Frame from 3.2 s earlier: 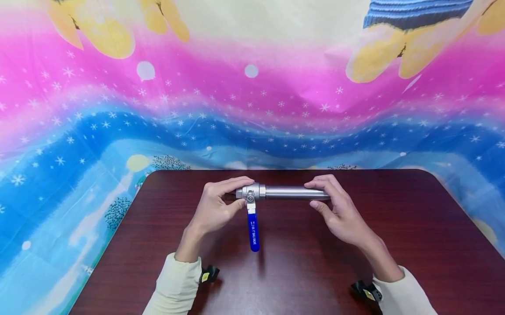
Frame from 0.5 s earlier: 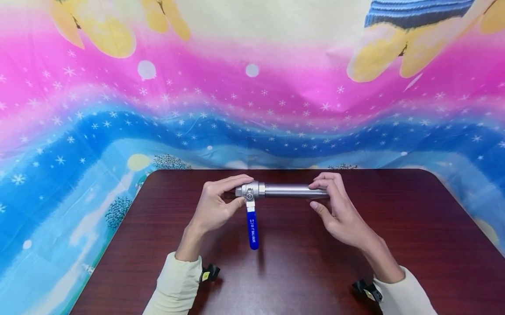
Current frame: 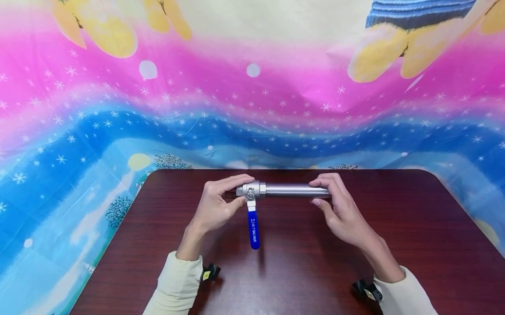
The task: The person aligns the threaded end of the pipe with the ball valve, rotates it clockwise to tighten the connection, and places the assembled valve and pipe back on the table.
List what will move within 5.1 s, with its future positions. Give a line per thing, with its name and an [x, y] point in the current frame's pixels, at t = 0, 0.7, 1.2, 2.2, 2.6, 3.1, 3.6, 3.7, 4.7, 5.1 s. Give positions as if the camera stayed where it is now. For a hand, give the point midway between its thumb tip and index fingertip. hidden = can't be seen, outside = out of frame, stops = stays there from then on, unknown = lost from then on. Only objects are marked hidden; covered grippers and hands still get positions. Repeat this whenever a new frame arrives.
right hand: [315, 192] [313, 194] [309, 198] [311, 198] [310, 204] [312, 200] stops

